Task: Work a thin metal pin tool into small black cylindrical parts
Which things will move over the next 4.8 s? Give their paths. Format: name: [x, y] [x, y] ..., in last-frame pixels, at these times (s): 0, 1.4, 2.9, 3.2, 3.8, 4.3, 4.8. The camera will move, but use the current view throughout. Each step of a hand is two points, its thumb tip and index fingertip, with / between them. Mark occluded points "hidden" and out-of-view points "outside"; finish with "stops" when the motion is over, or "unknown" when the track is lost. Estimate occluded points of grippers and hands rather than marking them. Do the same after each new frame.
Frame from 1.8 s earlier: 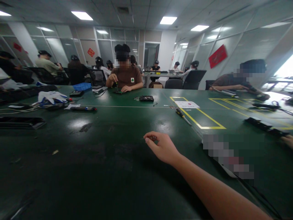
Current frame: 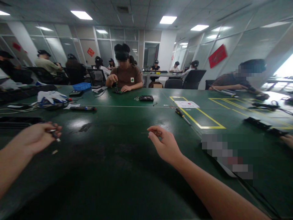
thin metal pin tool with amber handle: [152, 133] [147, 140] [147, 141] [147, 141] [149, 141] [147, 140] [148, 139]
black cylindrical part with silver rim: [54, 133] [134, 137] [135, 137] [135, 138] [135, 138] [135, 138] [136, 136]
left hand: [56, 124]/[59, 121] [138, 143]/[139, 133] [137, 142]/[139, 133] [137, 143]/[139, 133] [138, 143]/[139, 133] [138, 143]/[141, 133] [137, 142]/[139, 133]
right hand: [150, 133]/[148, 131] [147, 142]/[144, 141] [147, 144]/[144, 143] [147, 144]/[144, 143] [148, 143]/[144, 141] stops

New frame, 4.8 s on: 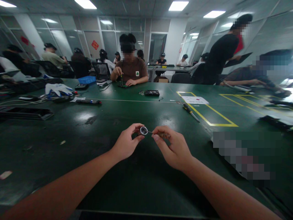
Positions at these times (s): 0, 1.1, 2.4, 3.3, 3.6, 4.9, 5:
right hand: [156, 136]/[153, 135] [153, 135]/[150, 131] [154, 134]/[152, 134] [154, 132]/[155, 128] [154, 131]/[153, 129] [156, 129]/[153, 128] [152, 134]/[149, 133]

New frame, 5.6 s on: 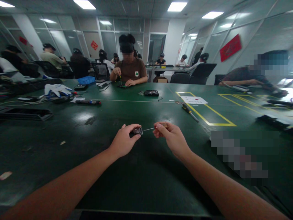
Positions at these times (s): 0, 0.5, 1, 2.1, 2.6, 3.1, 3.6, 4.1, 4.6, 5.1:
right hand: [156, 125]/[154, 126] [158, 124]/[155, 125] [155, 127]/[152, 126] [153, 131]/[150, 130] [158, 127]/[155, 127] [154, 134]/[150, 134] [155, 129]/[152, 129] [160, 125]/[156, 126] [159, 124]/[156, 125] [156, 131]/[152, 129]

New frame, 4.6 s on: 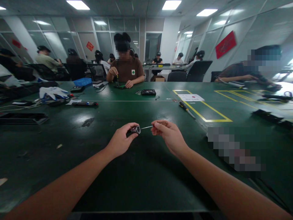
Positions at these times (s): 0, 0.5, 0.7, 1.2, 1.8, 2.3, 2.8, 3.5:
right hand: [154, 122]/[152, 123] [151, 129]/[148, 128] [150, 129]/[147, 127] [148, 130]/[146, 128] [149, 130]/[146, 129] [152, 123]/[151, 124] [156, 121]/[155, 121] [152, 127]/[150, 126]

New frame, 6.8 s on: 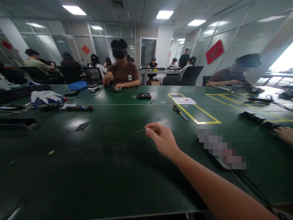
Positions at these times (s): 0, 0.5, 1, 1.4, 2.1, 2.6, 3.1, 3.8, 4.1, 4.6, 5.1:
thin metal pin tool with amber handle: [147, 130] [150, 128] [155, 132] [150, 133] [147, 135] [147, 135] [147, 135] [149, 129] [145, 139] [145, 137] [148, 132]
black cylindrical part with silver rim: hidden [84, 126] [137, 136] [135, 134] [135, 135] [135, 134] [135, 135] [134, 134] stops
right hand: [147, 129]/[144, 129] [151, 124]/[148, 126] [156, 125]/[154, 132] [148, 132]/[147, 133] [145, 135]/[143, 135] [145, 137]/[143, 136] [145, 136]/[143, 136] [148, 127]/[145, 129] [141, 142]/[137, 141] [142, 139]/[138, 139] [144, 132]/[142, 133]

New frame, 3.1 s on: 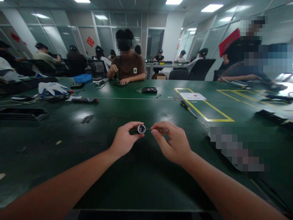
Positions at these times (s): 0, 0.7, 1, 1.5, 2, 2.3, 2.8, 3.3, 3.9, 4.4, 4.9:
thin metal pin tool with amber handle: [156, 130] [158, 124] [152, 134] [153, 132] [155, 127] [157, 123] [155, 127] [156, 123] stops
right hand: [153, 131]/[151, 131] [156, 121]/[153, 124] [148, 136]/[144, 136] [149, 134]/[145, 133] [152, 126]/[149, 127] [156, 121]/[153, 122] [152, 126]/[150, 127] [155, 121]/[153, 122] [157, 119]/[155, 121] [152, 124]/[151, 126] [155, 121]/[153, 123]

